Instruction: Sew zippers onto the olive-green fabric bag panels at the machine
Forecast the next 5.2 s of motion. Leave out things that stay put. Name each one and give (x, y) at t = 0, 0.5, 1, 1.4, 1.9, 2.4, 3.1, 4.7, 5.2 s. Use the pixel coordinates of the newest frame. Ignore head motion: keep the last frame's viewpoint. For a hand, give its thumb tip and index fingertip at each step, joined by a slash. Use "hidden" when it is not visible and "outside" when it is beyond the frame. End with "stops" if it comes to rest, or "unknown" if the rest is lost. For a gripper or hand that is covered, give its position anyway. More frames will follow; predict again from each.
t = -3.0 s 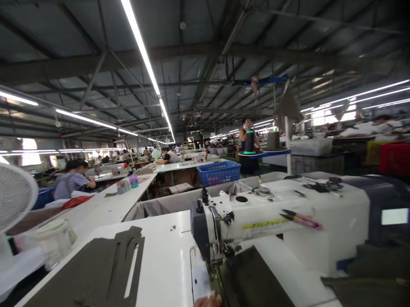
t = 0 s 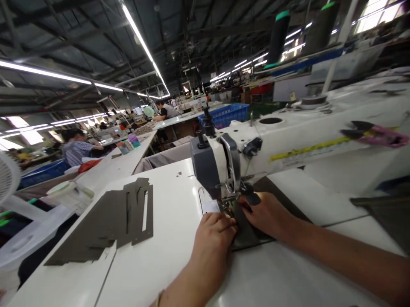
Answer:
olive-green fabric panel with zipper: (263, 213) (262, 216) (262, 212) (268, 209) (265, 198) (263, 195) (261, 193) (274, 216) (281, 226)
left hand: (232, 232)/(244, 233) (228, 238)/(245, 237) (219, 242)/(235, 230) (231, 237)/(241, 234) (230, 222)/(235, 220) (228, 224)/(234, 220) (226, 213)/(227, 216) (218, 220)/(234, 221) unknown
right hand: (243, 204)/(241, 208) (239, 198)/(242, 203) (252, 240)/(236, 232) (262, 241)/(236, 234) (253, 228)/(233, 224) (251, 217)/(232, 219) (243, 207)/(232, 212) (257, 223)/(255, 215) unknown

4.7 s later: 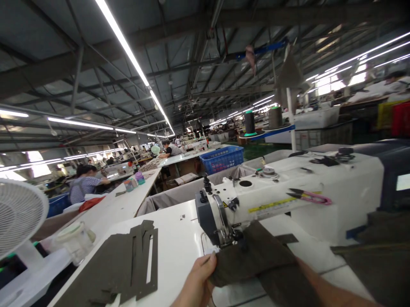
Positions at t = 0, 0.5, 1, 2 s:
olive-green fabric panel with zipper: (263, 260) (269, 271) (276, 282) (282, 275)

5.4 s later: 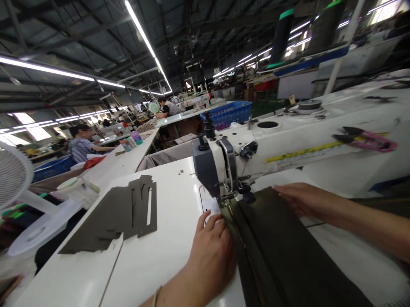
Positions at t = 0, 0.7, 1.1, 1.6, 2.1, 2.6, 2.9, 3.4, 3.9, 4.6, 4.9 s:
olive-green fabric panel with zipper: (282, 252) (276, 261) (275, 259) (282, 259) (270, 227) (271, 227) (269, 226) (270, 224) (261, 221) (254, 220) (257, 220)
left hand: (230, 249)/(237, 240) (231, 247)/(235, 239) (226, 235)/(237, 225) (226, 236)/(238, 225) (231, 244)/(238, 235) (229, 230)/(237, 226) (225, 229)/(235, 223) (228, 239)/(238, 236) (230, 231)/(236, 228) (231, 221)/(233, 217) (224, 222)/(233, 218)

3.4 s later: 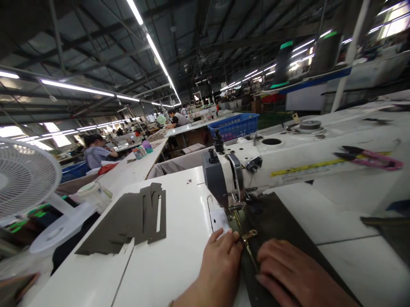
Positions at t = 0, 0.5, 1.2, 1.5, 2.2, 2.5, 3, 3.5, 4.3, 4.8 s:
olive-green fabric panel with zipper: (279, 235) (269, 232) (263, 231) (266, 231) (271, 218) (268, 215) (266, 218) (258, 213) (268, 218) (266, 212)
left hand: (237, 247)/(247, 245) (238, 240)/(244, 238) (239, 231)/(242, 227) (233, 231)/(241, 227) (235, 232)/(242, 230) (229, 237)/(241, 231) (233, 243)/(243, 238) (235, 235)/(233, 230) (238, 238)/(243, 241) (234, 224)/(237, 231)
right hand: (262, 267)/(253, 263) (250, 231)/(240, 217) (244, 214)/(245, 216) (245, 211)/(245, 216) (263, 253)/(237, 230) (258, 241)/(239, 229) (259, 243)/(240, 237) (268, 235)/(255, 232) (264, 244)/(242, 238) (257, 228)/(236, 227)

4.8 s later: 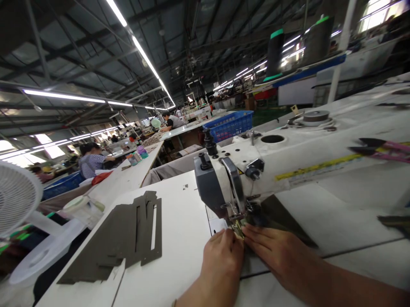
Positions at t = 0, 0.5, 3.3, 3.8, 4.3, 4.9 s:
olive-green fabric panel with zipper: (272, 222) (268, 220) hidden hidden (307, 265) (300, 248)
left hand: (236, 239)/(241, 246) (236, 253)/(242, 244) unknown

